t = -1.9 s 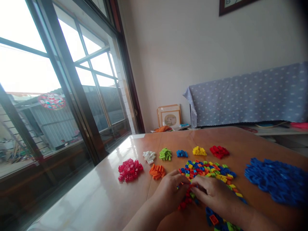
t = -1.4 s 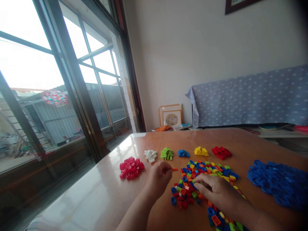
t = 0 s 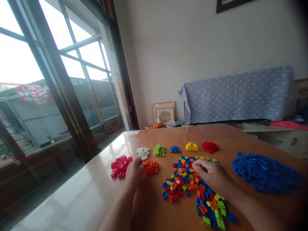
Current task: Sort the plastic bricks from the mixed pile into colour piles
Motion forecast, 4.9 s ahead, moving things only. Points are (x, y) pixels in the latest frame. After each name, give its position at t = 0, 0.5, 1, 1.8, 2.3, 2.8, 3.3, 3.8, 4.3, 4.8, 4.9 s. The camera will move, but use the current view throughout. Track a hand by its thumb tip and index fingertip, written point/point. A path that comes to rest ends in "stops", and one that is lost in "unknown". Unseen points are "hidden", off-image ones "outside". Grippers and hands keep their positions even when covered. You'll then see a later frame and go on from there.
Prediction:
orange brick: hidden hidden hidden hidden (185, 187) (153, 169) (151, 171) (154, 172) hidden hidden hidden
left hand: (142, 165)/(145, 165) (159, 165)/(161, 163) (173, 177)/(177, 178) (180, 187)/(184, 191) (181, 190)/(184, 190) (152, 175)/(155, 173) (148, 176)/(149, 180) (150, 175)/(152, 175) (168, 182)/(171, 183) (176, 190)/(187, 189) (177, 189)/(187, 189)
right hand: (195, 166)/(195, 171) (198, 188)/(197, 187) (196, 184)/(199, 187) (195, 185)/(198, 188) (187, 190)/(189, 191) (188, 183)/(187, 181) (189, 181)/(188, 182) (189, 181)/(189, 183) (197, 187)/(197, 190) (200, 191)/(196, 192) (198, 191)/(195, 191)

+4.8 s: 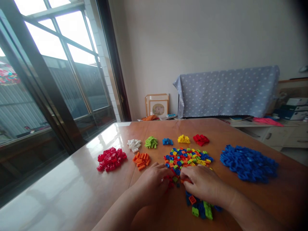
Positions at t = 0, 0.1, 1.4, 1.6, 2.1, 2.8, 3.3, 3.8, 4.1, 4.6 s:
orange brick: (183, 182) (183, 181) (152, 165) (148, 163) (141, 163) (144, 160) hidden hidden hidden hidden
small red brick: hidden hidden hidden hidden hidden hidden hidden hidden (186, 167) (193, 157)
left hand: (167, 182)/(177, 182) (167, 182)/(177, 181) (163, 177)/(165, 175) (145, 167)/(146, 167) (137, 167)/(138, 165) (143, 162)/(143, 164) (166, 172)/(173, 170) (173, 180)/(176, 180) (172, 178)/(174, 178) (172, 178)/(177, 183)
right hand: (189, 183)/(186, 183) (188, 182)/(185, 182) (177, 172)/(177, 174) (179, 168)/(179, 172) (182, 165)/(181, 171) (194, 152)/(193, 157) (193, 158)/(191, 159) (194, 159)/(192, 159) (186, 172)/(183, 172) (180, 179)/(179, 177)

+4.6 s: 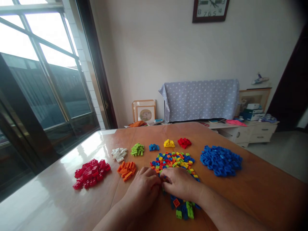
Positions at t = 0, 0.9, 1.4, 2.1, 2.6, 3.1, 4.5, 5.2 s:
small red brick: (177, 161) (185, 146) (191, 143) (188, 143) hidden hidden hidden hidden
small red brick: hidden hidden hidden hidden hidden hidden (166, 159) (184, 142)
left hand: (157, 185)/(162, 189) (138, 150)/(138, 149) (142, 151)/(143, 150) (145, 150)/(145, 151) (150, 154)/(151, 154) (158, 168)/(162, 166) (155, 166)/(158, 165) (153, 162)/(155, 163)
right hand: (166, 185)/(164, 183) (186, 146)/(185, 149) (192, 143)/(194, 148) (192, 145)/(191, 146) (166, 165)/(164, 165) (178, 160)/(176, 163) (169, 161)/(169, 161) (184, 145)/(184, 147)

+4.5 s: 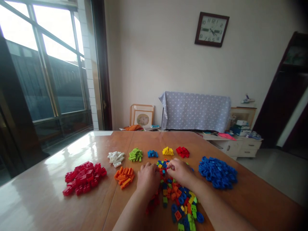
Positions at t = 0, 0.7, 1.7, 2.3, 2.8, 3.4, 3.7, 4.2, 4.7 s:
small red brick: (167, 167) (183, 152) hidden hidden hidden hidden hidden hidden hidden
left hand: (156, 173)/(158, 173) (154, 169)/(156, 171) (155, 174)/(159, 174) (159, 174)/(160, 173) (155, 172)/(159, 170) (167, 164)/(168, 163) (168, 163)/(168, 164) (167, 161)/(168, 165) (168, 160)/(168, 165)
right hand: (170, 170)/(169, 170) (183, 155)/(183, 156) (166, 174)/(163, 176) (167, 178)/(166, 176) (164, 177)/(163, 176) (167, 164)/(165, 158) (167, 161)/(165, 161) (169, 159)/(167, 161) (170, 157)/(168, 159)

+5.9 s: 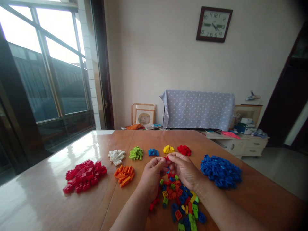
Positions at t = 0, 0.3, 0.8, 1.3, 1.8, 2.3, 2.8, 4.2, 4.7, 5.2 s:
small red brick: (167, 158) (169, 158) (179, 153) (187, 149) hidden hidden hidden hidden hidden hidden
small red brick: (165, 159) (164, 160) (164, 160) (176, 156) (184, 154) (190, 152) (187, 149) hidden hidden hidden
left hand: (166, 159)/(167, 163) (166, 159)/(167, 163) (169, 161)/(169, 164) (158, 156)/(157, 158) (154, 154)/(154, 157) (154, 155)/(154, 158) (154, 154)/(154, 157) (152, 154)/(152, 157) (156, 170)/(159, 168) (156, 177)/(159, 178)
right hand: (171, 157)/(169, 159) (171, 156)/(170, 158) (166, 161)/(168, 163) (186, 146)/(189, 147) unknown

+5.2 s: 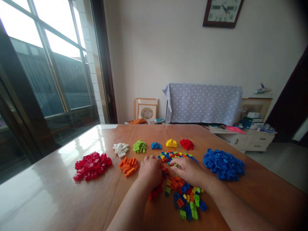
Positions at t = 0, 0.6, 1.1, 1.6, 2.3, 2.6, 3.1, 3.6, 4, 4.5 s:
left hand: (158, 168)/(162, 169) (158, 162)/(161, 161) (161, 165)/(165, 164) (161, 167)/(166, 165) (162, 168)/(166, 166) (162, 168)/(167, 167) (161, 167)/(165, 166) (162, 167)/(166, 167) stops
right hand: (173, 168)/(171, 167) (178, 165)/(175, 164) (173, 173)/(173, 173) (174, 170)/(173, 171) (177, 171)/(175, 171) (171, 172)/(174, 172) (176, 171)/(175, 172) (171, 171)/(173, 171) (172, 173)/(173, 173) (173, 169)/(173, 170)

